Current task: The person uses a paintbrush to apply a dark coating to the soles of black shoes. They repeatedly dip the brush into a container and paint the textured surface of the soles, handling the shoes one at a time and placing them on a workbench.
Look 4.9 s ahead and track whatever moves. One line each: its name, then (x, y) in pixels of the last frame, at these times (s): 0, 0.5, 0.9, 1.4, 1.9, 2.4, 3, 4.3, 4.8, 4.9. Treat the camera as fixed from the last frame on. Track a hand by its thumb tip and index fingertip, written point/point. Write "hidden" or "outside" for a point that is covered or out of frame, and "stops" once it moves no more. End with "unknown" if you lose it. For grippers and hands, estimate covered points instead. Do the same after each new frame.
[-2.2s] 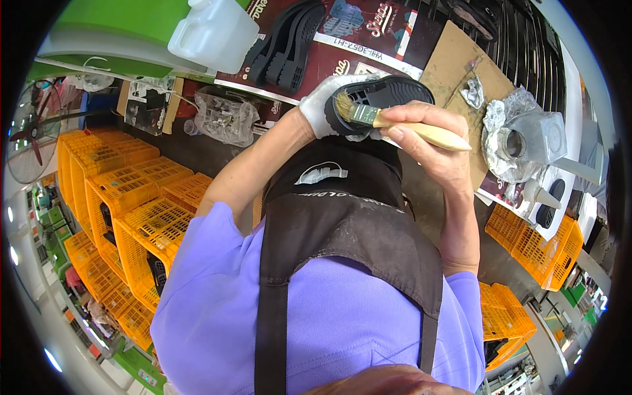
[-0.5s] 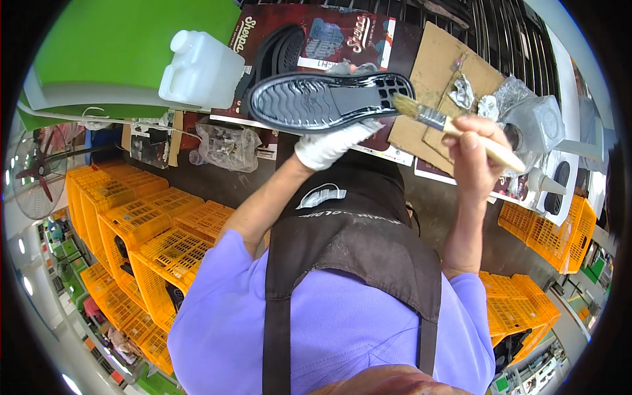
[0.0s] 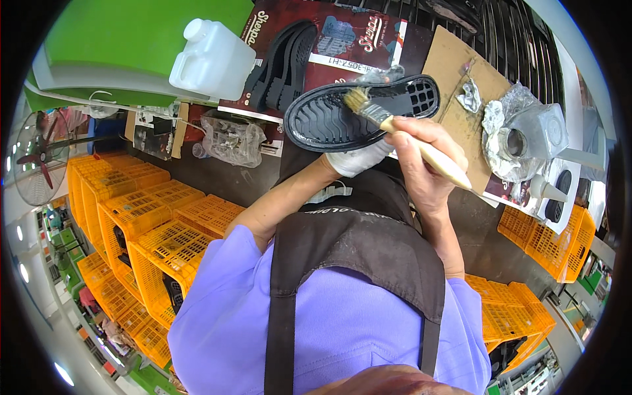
wooden-handled paintbrush: (405, 135) (379, 133) (378, 123) (391, 100) (415, 97) (416, 95) (385, 154) (395, 132) (481, 120) (473, 122)
black rubber shoe sole: (359, 112) (368, 115) (365, 130) (388, 147) (356, 109) (355, 116) (347, 97) (342, 94) hidden hidden
left hand: (403, 135)/(394, 95) (401, 150)/(405, 126) (403, 145)/(411, 129) (398, 190)/(413, 161) (324, 100)/(367, 107) (323, 96)/(370, 113) (325, 92)/(359, 96) (318, 87)/(352, 83) unknown
right hand: (393, 134)/(398, 123) (364, 133)/(361, 119) (363, 127)/(364, 121) (386, 112)/(381, 105) (411, 109)/(403, 96) (413, 106)/(404, 93) (376, 153)/(369, 147) (397, 137)/(387, 125) (487, 128)/(476, 116) (477, 127)/(466, 117)

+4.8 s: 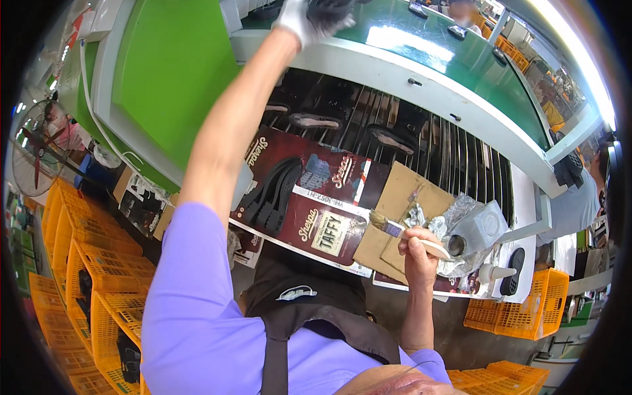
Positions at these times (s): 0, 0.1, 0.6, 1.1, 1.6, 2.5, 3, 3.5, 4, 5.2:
wooden-handled paintbrush: (411, 237) (406, 240) (403, 255) (414, 262) (465, 252) (462, 264) (472, 262) (400, 253) (400, 246) (367, 247)
black rubber shoe sole: (281, 197) (281, 197) (287, 183) (285, 185) (280, 181) (371, 220) (362, 211) (365, 225) (355, 230) (362, 232)
left hand: outside outside (298, 198)/(285, 188) (285, 207)/(277, 202) (289, 211)/(288, 188) (363, 233)/(382, 223) (384, 237)/(385, 208) (391, 250)/(388, 210) (381, 253)/(375, 216) (371, 265)/(372, 252)
right hand: (414, 242)/(408, 235) (407, 243)/(401, 237) (404, 258)/(401, 252) (414, 263)/(412, 257) (462, 247)/(464, 248) (458, 267)/(459, 260) (473, 262)/(473, 258) (394, 255)/(400, 249) (400, 245)/(399, 241) (362, 244)/(361, 241)

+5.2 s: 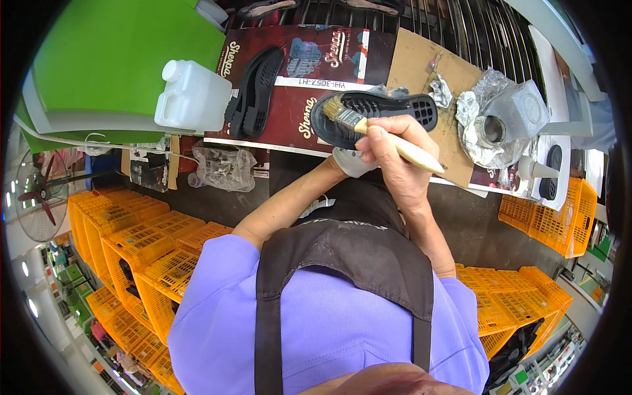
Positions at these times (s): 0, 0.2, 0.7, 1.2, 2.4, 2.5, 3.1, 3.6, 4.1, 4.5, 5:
wooden-handled paintbrush: (380, 133) (381, 128) (402, 109) (397, 114) (375, 147) (373, 151) (370, 161) (422, 136) (395, 140) (360, 151) (373, 129)
black rubber shoe sole: (374, 115) (365, 123) (378, 151) (359, 131) (351, 136) (348, 141) (356, 165) (347, 129) (330, 121) (351, 127) (363, 154)
left hand: (392, 156)/(392, 138) (396, 160)/(391, 151) (377, 194)/(394, 166) (332, 120)/(365, 128) (344, 121)/(367, 121) (350, 130)/(370, 135) (350, 168)/(367, 159) (337, 106)/(364, 125) (380, 138)/(381, 136) (370, 145)/(356, 157) (376, 194)/(388, 171)
right hand: (372, 130)/(370, 126) (376, 126)/(373, 121) (394, 106)/(391, 106) (390, 109)/(385, 110) (370, 147)/(366, 144) (368, 153)/(364, 148) (372, 175)/(365, 165) (423, 147)/(419, 139) (395, 140)/(395, 135) (353, 149)/(351, 144) (363, 131)/(360, 126)

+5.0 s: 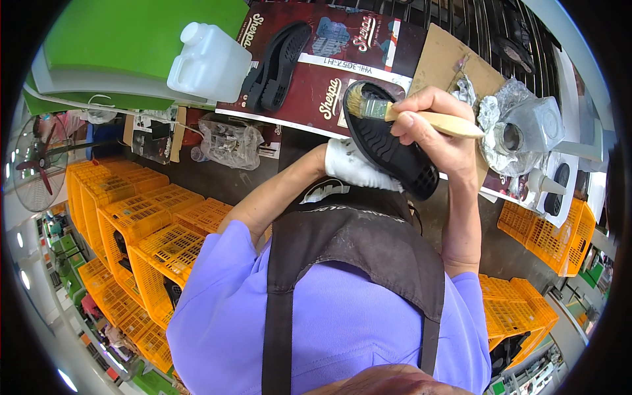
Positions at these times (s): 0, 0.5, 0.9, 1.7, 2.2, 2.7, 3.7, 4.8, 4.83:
wooden-handled paintbrush: (412, 117) (436, 103) (405, 125) (422, 100) (399, 126) (396, 96) (376, 157) (481, 113) (483, 112)
black rubber shoe sole: (389, 141) (368, 111) (364, 112) (361, 119) (357, 100) (359, 97) (349, 87) (341, 84) (339, 75)
left hand: (398, 185)/(412, 162) (343, 98)/(382, 113) (330, 94)/(373, 110) (331, 95)/(373, 114) (329, 91)/(359, 91) (340, 97)/(365, 95) (315, 74)/(358, 74) (291, 86)/(339, 88) (285, 78)/(340, 80)
right hand: (402, 116)/(398, 112) (424, 116)/(421, 106) (404, 134)/(396, 122) (418, 108)/(412, 95) (387, 133)/(386, 122) (391, 87)/(385, 94) (376, 166)/(363, 153) (481, 121)/(475, 111) (488, 121)/(482, 110)

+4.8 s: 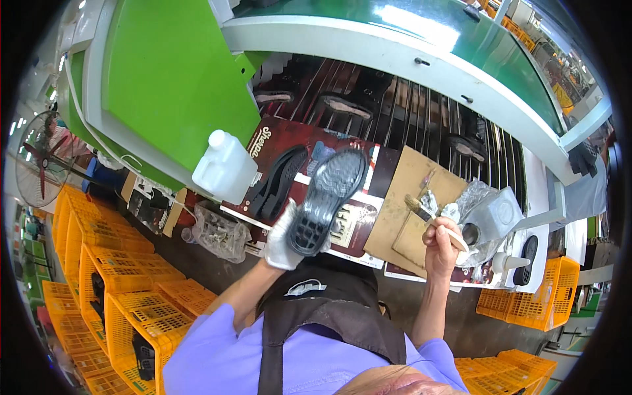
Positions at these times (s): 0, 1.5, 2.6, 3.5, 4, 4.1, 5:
wooden-handled paintbrush: (436, 223) (465, 258) (480, 257) (489, 254) (416, 246) (403, 248) (414, 247)
black rubber shoe sole: (281, 182) (294, 192) (362, 199) (381, 200) (387, 219) (386, 221) (378, 220)
left hand: (287, 199)/(327, 205) (300, 194)/(276, 171) (336, 189)/(369, 195) (403, 231)/(400, 191) (410, 248)/(401, 195) (397, 235)/(399, 200) (404, 246)/(402, 207)
right hand: (440, 229)/(436, 221) (463, 253)/(462, 247) (480, 253)/(478, 252) (495, 256)/(494, 250) (410, 247)/(416, 243) (393, 248)/(401, 243) (411, 244)/(415, 241)

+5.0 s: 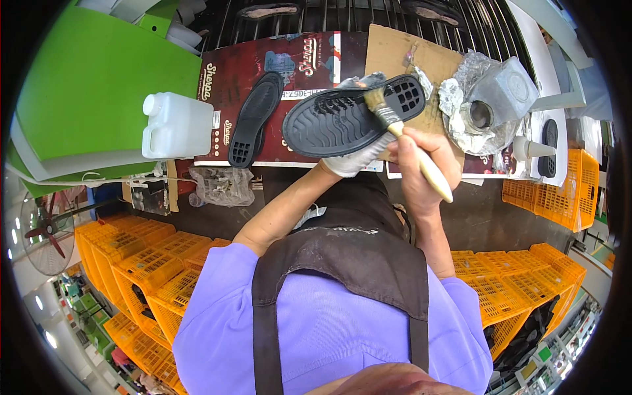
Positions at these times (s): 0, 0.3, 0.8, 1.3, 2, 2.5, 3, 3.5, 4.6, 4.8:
wooden-handled paintbrush: (407, 141) (377, 145) (374, 140) (397, 114) (371, 133) (358, 148) (354, 161) (348, 170) (429, 128) (418, 139)
black rubber shoe sole: (353, 117) (362, 118) (358, 131) (361, 150) (339, 127) (324, 114) (337, 135) (335, 160) (295, 97) (289, 117)
left hand: (397, 141)/(379, 92) (373, 125)/(371, 96) (381, 171)/(383, 158) (357, 176)/(370, 157) (312, 117)/(346, 121) (300, 97)/(333, 91) (321, 112)/(344, 117) (334, 146)/(354, 155) (312, 108)/(326, 85) (347, 137)/(339, 103)
right hand: (402, 139)/(406, 133) (370, 142)/(373, 135) (364, 143)/(367, 134) (392, 112)/(390, 107) (365, 133)/(363, 127) (351, 149)/(348, 143) (352, 163)/(348, 158) (352, 179)/(345, 169) (447, 143)/(439, 122) (429, 145)/(427, 135)

